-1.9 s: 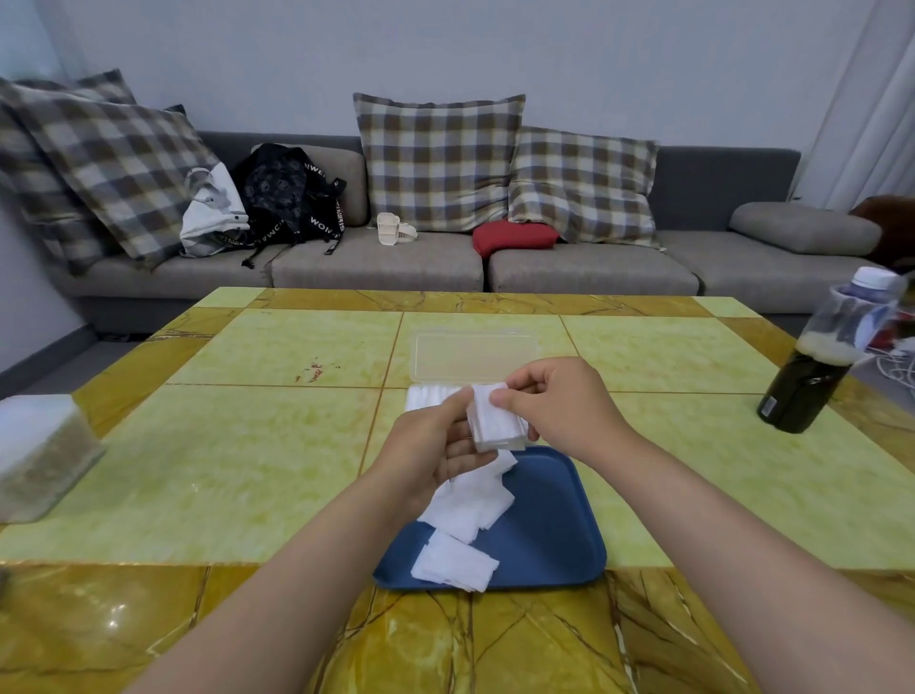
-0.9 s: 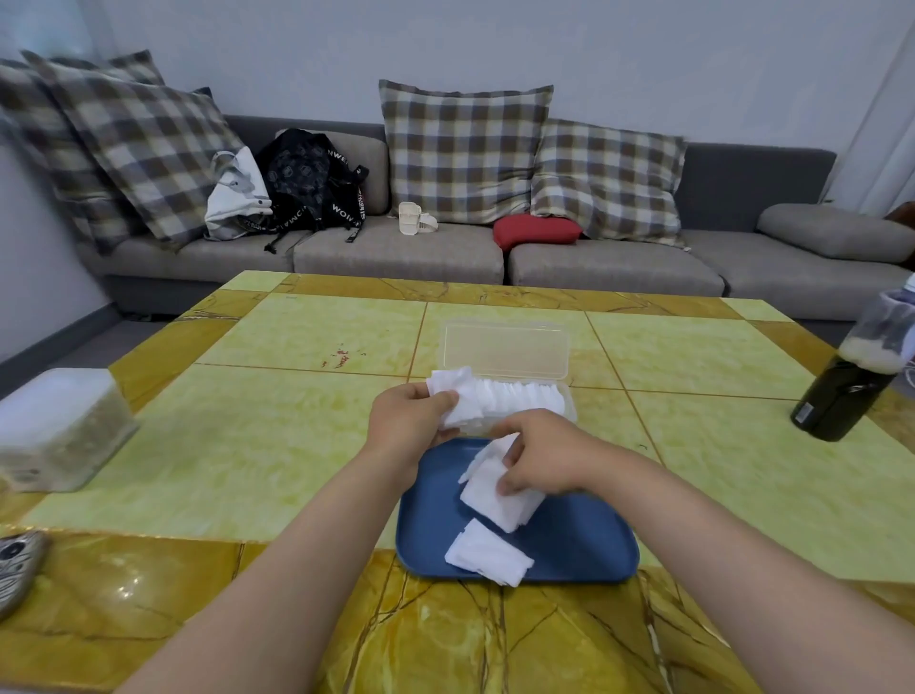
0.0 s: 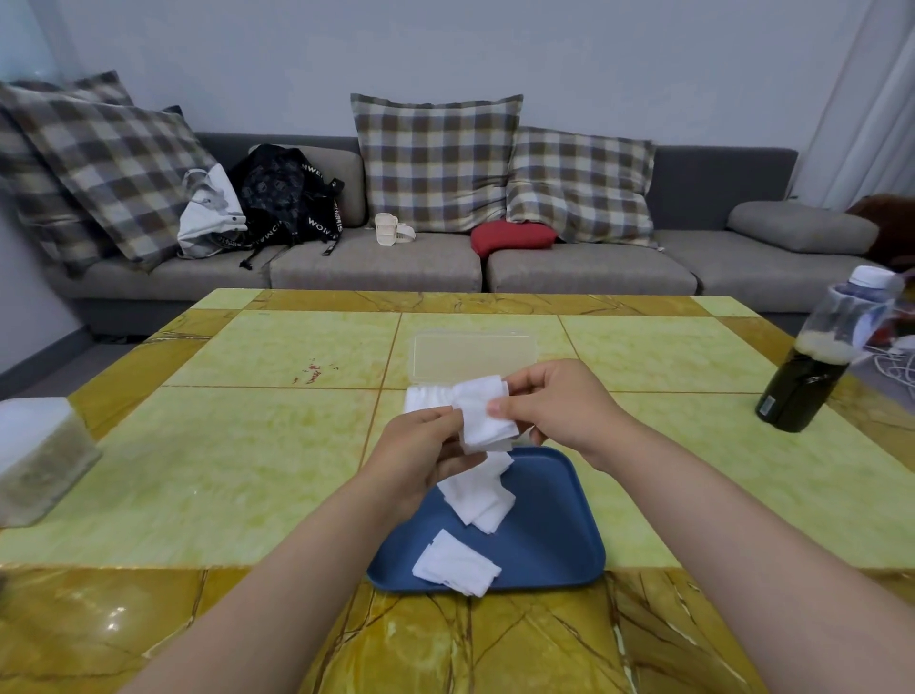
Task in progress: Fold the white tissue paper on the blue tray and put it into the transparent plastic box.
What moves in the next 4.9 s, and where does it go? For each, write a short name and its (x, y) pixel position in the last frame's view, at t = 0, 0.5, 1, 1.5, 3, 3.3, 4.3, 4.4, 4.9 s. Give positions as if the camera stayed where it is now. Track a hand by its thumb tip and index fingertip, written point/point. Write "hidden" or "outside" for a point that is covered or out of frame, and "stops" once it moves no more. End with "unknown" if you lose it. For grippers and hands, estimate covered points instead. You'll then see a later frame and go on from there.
folded white tissue stack: (483, 412) (484, 407) (554, 342) (539, 369) (505, 408) hidden hidden hidden hidden
white tissue piece: (483, 412) (486, 406) (561, 339) (548, 361) (495, 395) hidden hidden hidden hidden
white tissue sheets: (486, 467) (486, 467) (486, 467) (486, 467) (486, 467) (486, 467) (472, 462) (470, 462) (467, 445)
left hand: (470, 413)/(486, 416) (481, 415)/(488, 412) (499, 372)/(498, 358) (520, 393)/(520, 407) (493, 414)/(491, 388) (506, 433)/(498, 391) (447, 423)/(455, 418) (449, 446)/(449, 449) (466, 451)/(453, 454)
right hand: (492, 407)/(494, 400) (486, 408)/(486, 416) (553, 345)/(553, 350) (547, 373)/(544, 378) (522, 393)/(532, 397) (526, 367)/(529, 391) (489, 447)/(484, 452) (475, 472)/(489, 464) (466, 458)/(490, 462)

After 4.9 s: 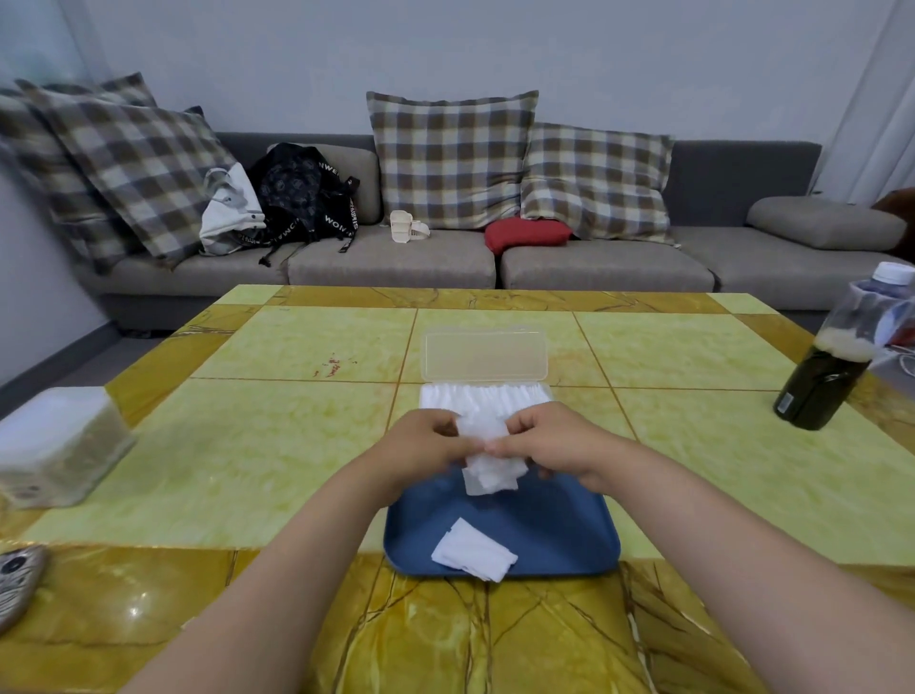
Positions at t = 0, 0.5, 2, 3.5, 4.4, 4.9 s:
white tissue sheets: (485, 436) (475, 405) (443, 407) (497, 406) stops
white tissue piece: (492, 471) (492, 471) (489, 470) (496, 405) stops
left hand: (484, 442)/(471, 446) (442, 399)/(447, 399) (438, 410)/(442, 405) (479, 398)/(494, 401) (477, 397)/(491, 402) (472, 394)/(484, 400)
right hand: (484, 449)/(507, 453) (507, 412)/(509, 412) (507, 480)/(469, 438) (497, 390)/(503, 396) (506, 398)/(508, 400) (499, 398)/(518, 400)

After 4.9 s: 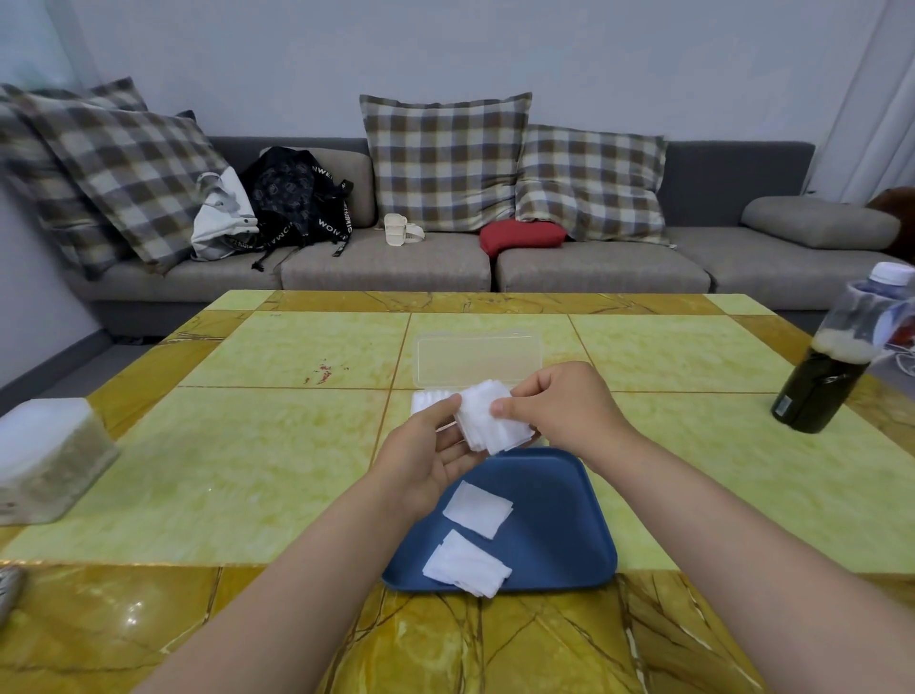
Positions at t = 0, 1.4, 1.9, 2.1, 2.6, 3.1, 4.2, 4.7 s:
white tissue sheets: (488, 416) (458, 414) (437, 433) (437, 430) (480, 429) (466, 434) (432, 425) (477, 420)
white tissue piece: (488, 416) (458, 414) (437, 433) (437, 430) (480, 429) (466, 434) (432, 425) (477, 420)
white tissue piece: (478, 509) (478, 509) (484, 506) (488, 433) (481, 430) (465, 437) (428, 428) (471, 421)
white tissue piece: (466, 564) (466, 564) (466, 564) (466, 564) (466, 564) (466, 564) (495, 480) (484, 420)
left hand: (463, 402)/(475, 408) (452, 415)/(457, 416) (430, 429)/(432, 431) (430, 430)/(433, 434) (459, 424)/(478, 431) (463, 436)/(462, 439) (421, 424)/(424, 428) (455, 410)/(471, 419)
right hand: (490, 405)/(510, 407) (491, 427)/(488, 439) (478, 504)/(478, 486) (485, 439)/(490, 424) (472, 426)/(492, 422) (473, 411)/(497, 419) (486, 483)/(488, 458) (473, 425)/(495, 396)

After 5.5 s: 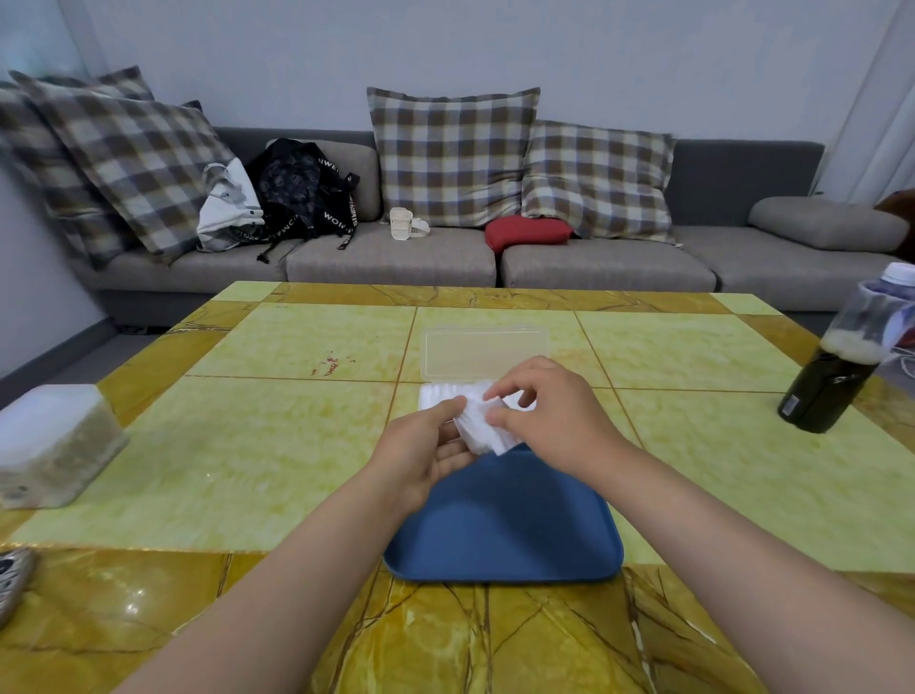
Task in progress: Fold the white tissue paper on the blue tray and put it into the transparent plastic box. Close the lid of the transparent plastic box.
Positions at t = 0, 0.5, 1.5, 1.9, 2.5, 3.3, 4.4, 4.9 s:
white tissue sheets: (485, 424) (489, 422) (566, 350) (567, 363) (547, 376) (517, 418) hidden hidden
white tissue piece: (485, 424) (489, 422) (566, 350) (567, 363) (547, 376) (517, 418) hidden hidden
white tissue piece: (485, 424) (489, 422) (566, 350) (567, 363) (547, 376) (517, 418) hidden hidden
white tissue piece: (485, 424) (489, 422) (566, 350) (567, 363) (547, 376) (518, 419) hidden hidden
left hand: (464, 405)/(473, 413) (469, 403)/(479, 413) (526, 369)/(521, 352) (545, 407)/(545, 397) (519, 400)/(524, 402) (512, 399)/(500, 394) (493, 429)/(473, 372) (452, 369)/(447, 333)
right hand: (488, 411)/(481, 396) (500, 400)/(499, 403) (566, 341)/(566, 349) (568, 357)/(563, 368) (557, 370)/(556, 385) (526, 392)/(530, 388) (498, 421)/(518, 373) (524, 357)/(515, 351)

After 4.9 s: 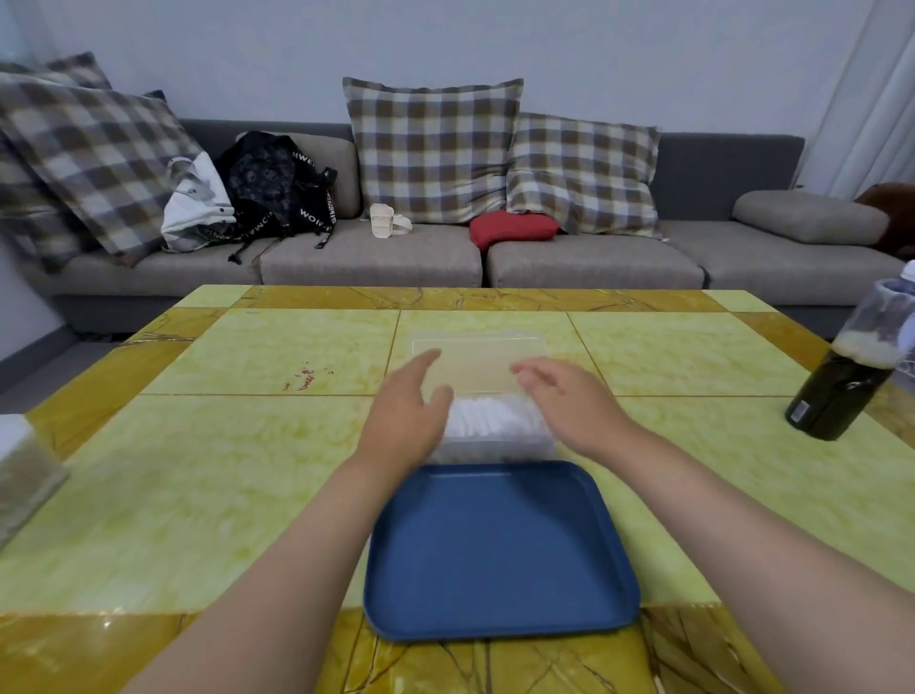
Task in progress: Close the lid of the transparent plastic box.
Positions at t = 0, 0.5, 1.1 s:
transparent plastic box lid: (478, 365) (480, 367) (481, 419)
left hand: (441, 384)/(434, 343) (411, 350)/(412, 339) (443, 442)/(439, 403)
right hand: (521, 370)/(510, 361) (554, 373)/(536, 336) (533, 439)/(514, 405)

